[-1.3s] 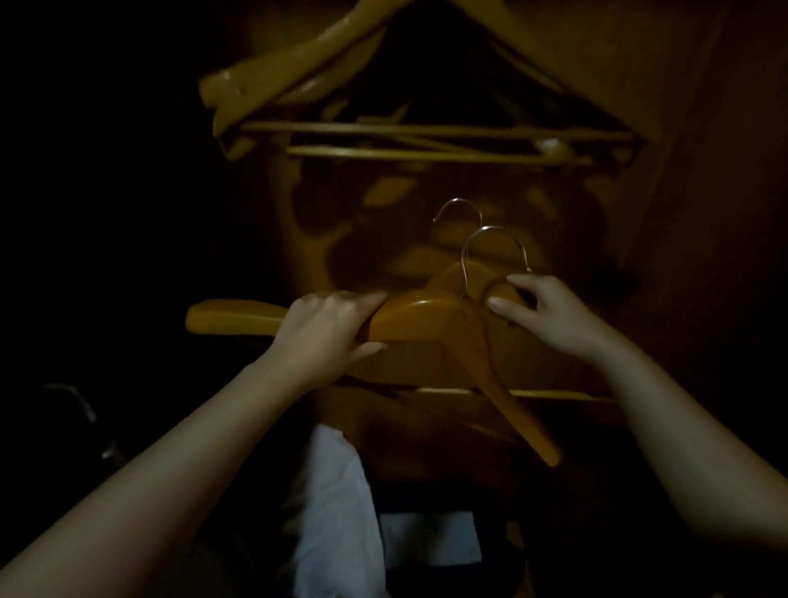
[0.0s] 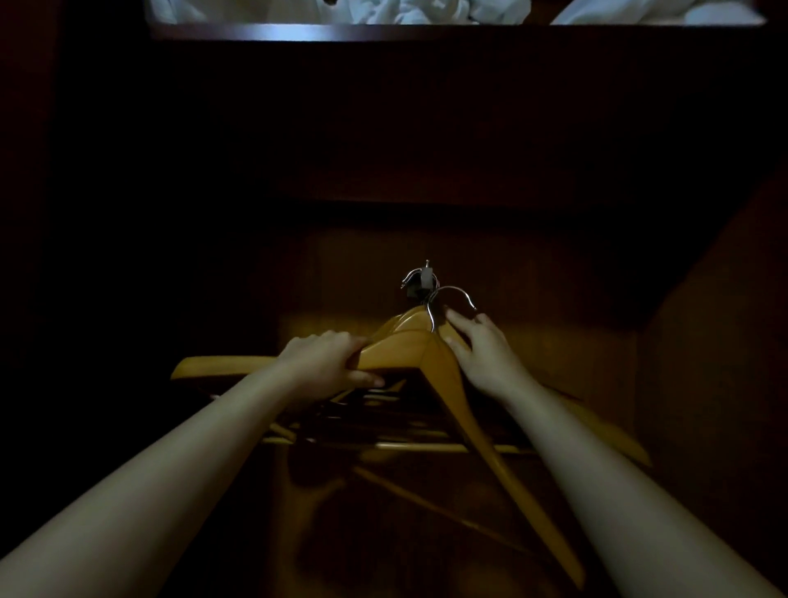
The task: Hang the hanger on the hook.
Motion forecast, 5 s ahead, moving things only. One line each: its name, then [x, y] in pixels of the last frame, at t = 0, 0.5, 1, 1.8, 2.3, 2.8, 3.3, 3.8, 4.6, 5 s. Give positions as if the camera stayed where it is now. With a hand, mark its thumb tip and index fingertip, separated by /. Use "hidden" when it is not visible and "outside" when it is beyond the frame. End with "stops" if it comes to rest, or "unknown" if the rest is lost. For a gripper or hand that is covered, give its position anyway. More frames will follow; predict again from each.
wide-shouldered wooden hanger: [421, 350] [417, 373] outside outside outside outside outside [543, 440] [441, 314] [421, 333]
left hand: [388, 372]/[380, 337] [376, 397]/[365, 357] outside unknown
right hand: [444, 334]/[445, 303] [469, 365]/[477, 329] outside/[536, 593] outside outside outside outside [584, 510]/[595, 392] [463, 354]/[473, 285] [444, 370]/[448, 299]

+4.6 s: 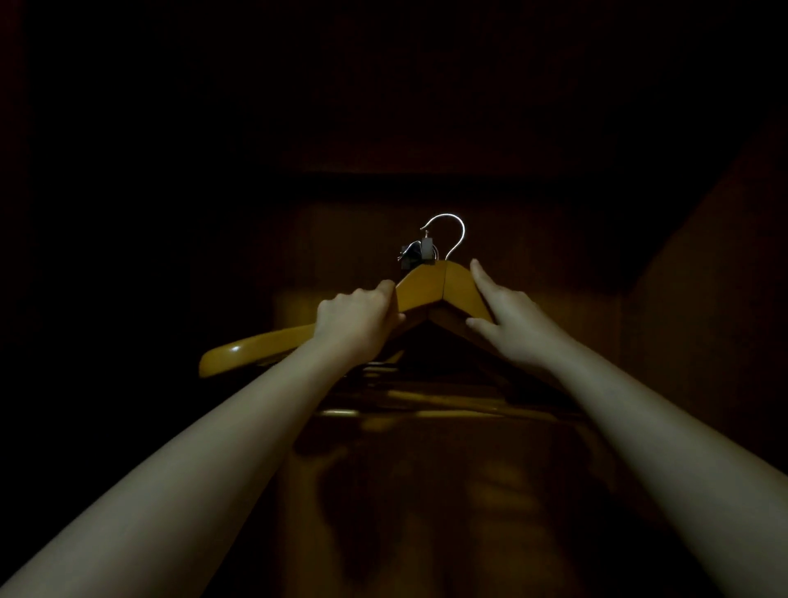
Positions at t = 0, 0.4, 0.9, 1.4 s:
wide-shouldered wooden hanger: [441, 284] [421, 303] [425, 313] [429, 312]
left hand: [402, 307]/[390, 282] [384, 332]/[372, 306] [384, 350]/[369, 327] [387, 375]/[369, 319]
right hand: [463, 322]/[471, 254] [445, 338]/[447, 269] [446, 349]/[459, 288] [459, 383]/[468, 321]

